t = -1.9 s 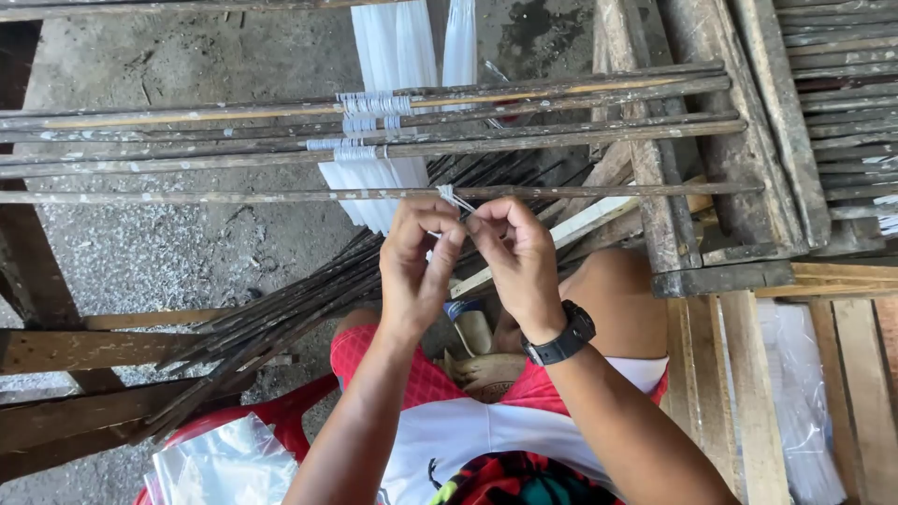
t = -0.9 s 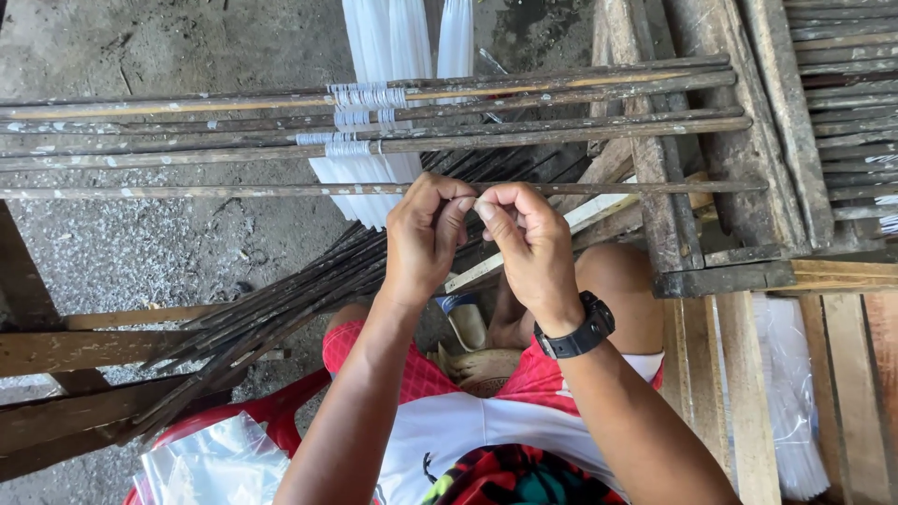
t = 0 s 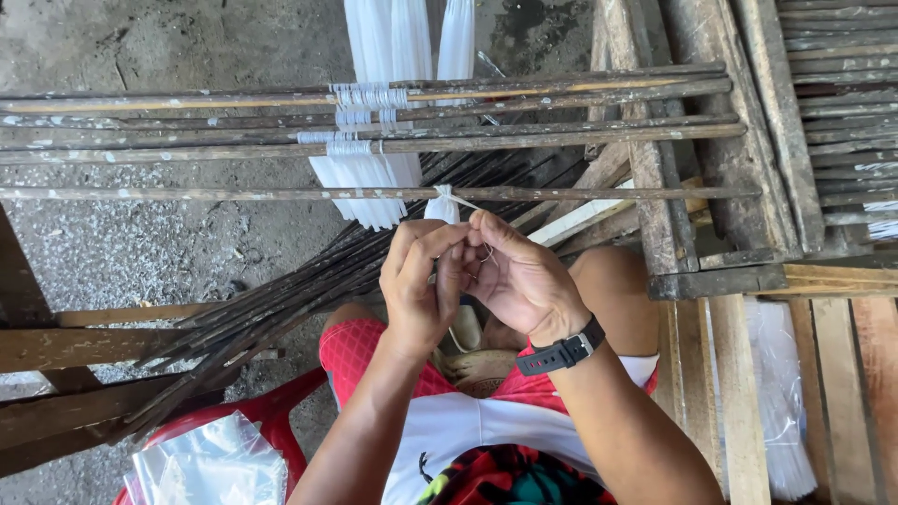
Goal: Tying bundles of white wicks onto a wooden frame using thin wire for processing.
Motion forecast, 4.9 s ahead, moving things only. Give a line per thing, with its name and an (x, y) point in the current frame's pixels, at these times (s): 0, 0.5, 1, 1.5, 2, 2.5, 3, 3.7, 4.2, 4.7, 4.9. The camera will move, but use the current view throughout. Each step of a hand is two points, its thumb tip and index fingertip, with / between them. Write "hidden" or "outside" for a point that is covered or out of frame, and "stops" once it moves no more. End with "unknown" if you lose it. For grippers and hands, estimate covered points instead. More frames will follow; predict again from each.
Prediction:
bundle of white wicks: (442, 210) (442, 210) (442, 210) (461, 217) (474, 222) (459, 241) (454, 250) (463, 239) (467, 227) (467, 234) (465, 242)
thin white tie string: (467, 205) (470, 198) (474, 205) (487, 200) (489, 193) (484, 200) (484, 204) (496, 201) (512, 193) (528, 190) (522, 181)
left hand: (457, 241)/(465, 224) (482, 253)/(481, 252) (484, 260)/(485, 260) (478, 198)/(479, 199) (478, 189)/(483, 193) (475, 186)/(484, 207) (473, 195)/(480, 207) (466, 207)/(475, 194) (475, 195)/(480, 188) (507, 210)/(508, 193) (496, 211)/(505, 167)
right hand: (484, 217)/(474, 223) (491, 214)/(476, 214) (479, 218)/(479, 217) (501, 199)/(499, 205) (503, 188)/(500, 196) (494, 191)/(496, 194) (492, 203)/(497, 205) (525, 191)/(525, 204) (549, 198)/(547, 207) (554, 180)/(553, 197) (554, 189)/(551, 205)

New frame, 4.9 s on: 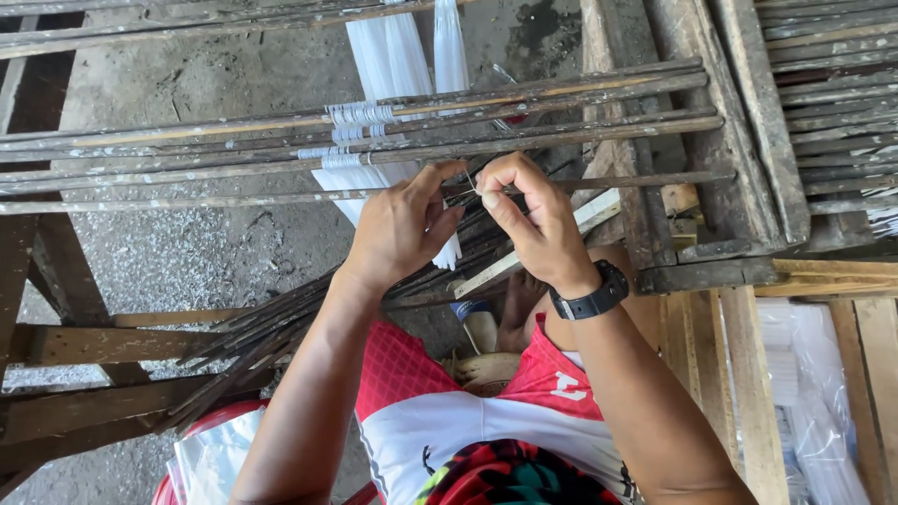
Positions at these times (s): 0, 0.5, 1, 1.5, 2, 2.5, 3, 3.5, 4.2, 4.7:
long wooden rod: (365, 194) (365, 194) (365, 194) (310, 206) (290, 50) outside (336, 27) (318, 29) (267, 48) (267, 48)
bundle of white wicks: (446, 244) (444, 234) (444, 234) (440, 237) outside outside (426, 68) stops
long wooden rod: (362, 159) (362, 159) (362, 159) (362, 159) (362, 159) (362, 159) (362, 159) (362, 159) (299, 159) (298, 214)
bundle of white wicks: (349, 187) (349, 187) (349, 187) (349, 187) (349, 187) (349, 187) (349, 187) (349, 187) (360, 196) (362, 243)
thin white tie string: (469, 182) (453, 170) hidden hidden hidden hidden hidden hidden hidden hidden
left hand: (455, 211)/(459, 171) (438, 165)/(457, 172) (446, 225)/(448, 218) (377, 211)/(367, 203) outside outside (391, 25)/(387, 27) (379, 32)/(366, 31) (300, 156)/(280, 144) (318, 216)/(307, 207)
right hand: (488, 187)/(490, 202) (481, 212)/(478, 192) (442, 204)/(451, 203) (485, 234)/(469, 222) (466, 283)/(470, 272) (465, 284)/(470, 276) (458, 290)/(464, 282) (463, 287)/(470, 276) (483, 229)/(474, 204) (503, 195)/(511, 175)

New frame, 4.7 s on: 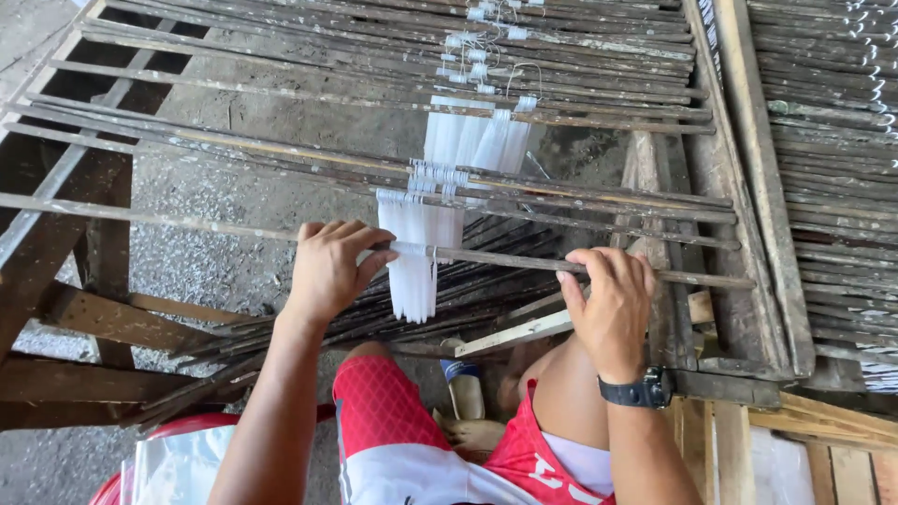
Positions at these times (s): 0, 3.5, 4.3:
long wooden rod: (379, 245) (399, 264) (399, 264)
bundle of white wicks: (413, 283) hidden (453, 296)
left hand: (398, 252)/(387, 241) (576, 233)/(572, 197) outside
right hand: (561, 273)/(572, 258) outside outside

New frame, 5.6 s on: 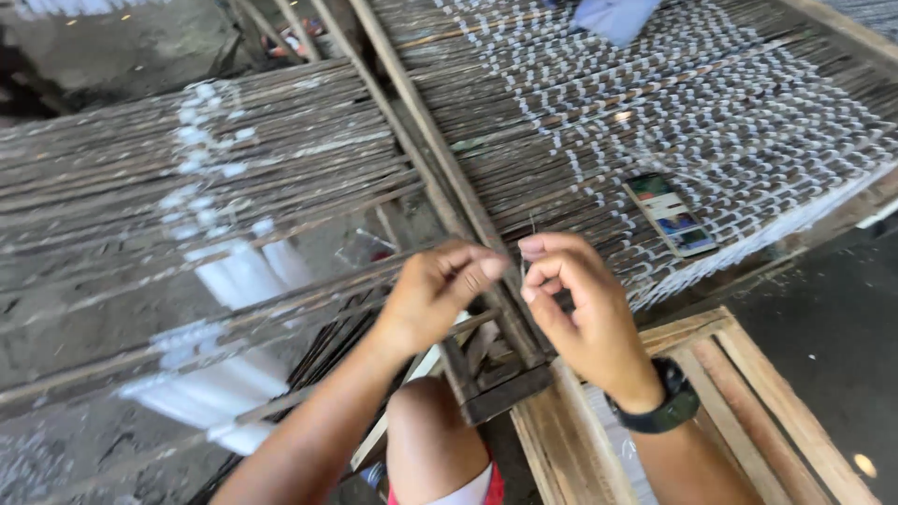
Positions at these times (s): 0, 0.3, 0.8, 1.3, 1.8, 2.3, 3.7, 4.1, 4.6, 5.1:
bundle of white wicks: (250, 435) (250, 435) (250, 435) (250, 435) (250, 435) (250, 435) (231, 455) (212, 492) (201, 464) (211, 482)
thin white tie string: (529, 241) (400, 323) (291, 367) (319, 428) (287, 446) (146, 436) (176, 424) (174, 431) (172, 440) (184, 446)
left hand: (499, 263)/(506, 264) (405, 334)/(412, 336) (283, 392)/(310, 394) (321, 438)/(323, 446) (287, 459)/(293, 453) (71, 445)/(69, 452) (124, 428)/(113, 433) (102, 433)/(97, 441) (117, 455)/(109, 461) (151, 465)/(152, 464)
right hand: (526, 290)/(531, 287) (417, 370)/(412, 367) (319, 451)/(317, 446) (320, 427)/(323, 429) (289, 444)/(296, 445) (221, 427)/(215, 420) (212, 421)/(234, 420) (191, 426)/(207, 415) (215, 424)/(231, 425) (205, 431)/(220, 433)

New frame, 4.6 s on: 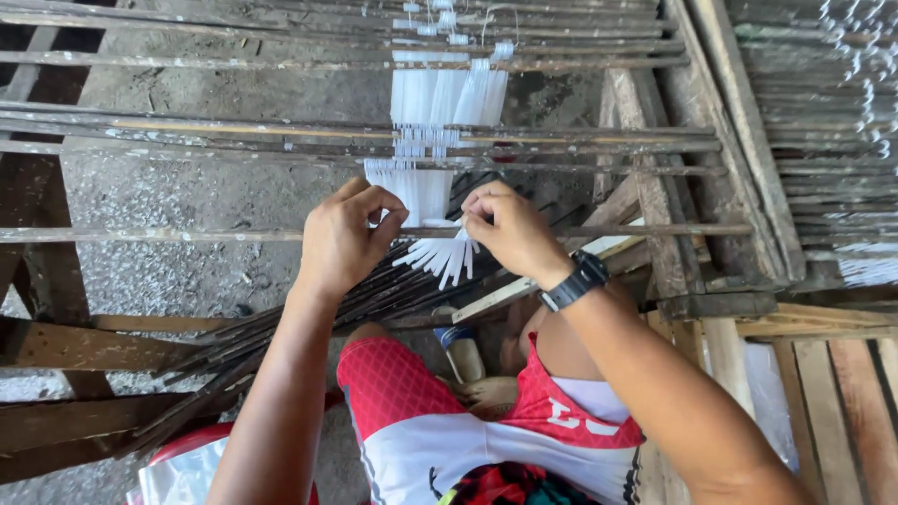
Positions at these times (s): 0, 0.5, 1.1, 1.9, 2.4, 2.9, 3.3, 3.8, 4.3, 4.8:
bundle of white wicks: (442, 254) (456, 272) (462, 271) (473, 263) (468, 258) (466, 257) (470, 255) (479, 253) (484, 254) (476, 263)
thin white tie string: (435, 222) (443, 231) (452, 229) (459, 226) (457, 224) (456, 222) (462, 221) (470, 219) (477, 222) (464, 228)
left hand: (401, 213)/(396, 216) (420, 235)/(416, 235) (433, 234)/(428, 237) (443, 228)/(440, 229) (439, 226)/(439, 229) (441, 227)/(436, 229) (453, 224)/(448, 225) (465, 231)/(458, 229) (463, 233)/(454, 234) (456, 238)/(454, 224)
right hand: (463, 223)/(471, 230) (462, 225)/(467, 233) (462, 225)/(467, 232) (470, 218)/(475, 226) (470, 219)/(474, 228) (469, 221)/(473, 228) (470, 218)/(474, 225) (490, 218)/(478, 224) (496, 216)/(480, 220) (477, 224)/(479, 228)

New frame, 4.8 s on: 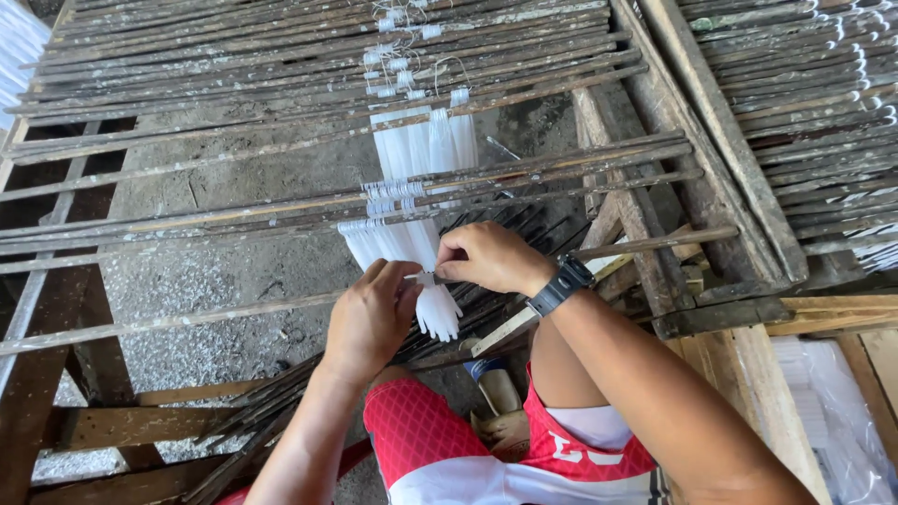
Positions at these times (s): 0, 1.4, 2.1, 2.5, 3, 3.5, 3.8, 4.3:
bundle of white wicks: (438, 309) (456, 308) stops
thin white tie string: (427, 275) (449, 241) (455, 239) (464, 239) (467, 240) (473, 231) (482, 226) (470, 287)
left hand: (418, 287)/(415, 273) (453, 241)/(445, 241) (450, 249)/(449, 255) (456, 246)/(458, 255) (457, 248)/(460, 254) (473, 234)/(470, 224) (476, 233)/(475, 234) (472, 282)/(470, 285)
right hand: (439, 268)/(445, 271) (441, 256)/(441, 253) (455, 232)/(453, 231) (462, 223)/(460, 220) (467, 224)/(466, 223) (477, 220)/(479, 223) (486, 217)/(489, 225) (470, 297)/(455, 307)

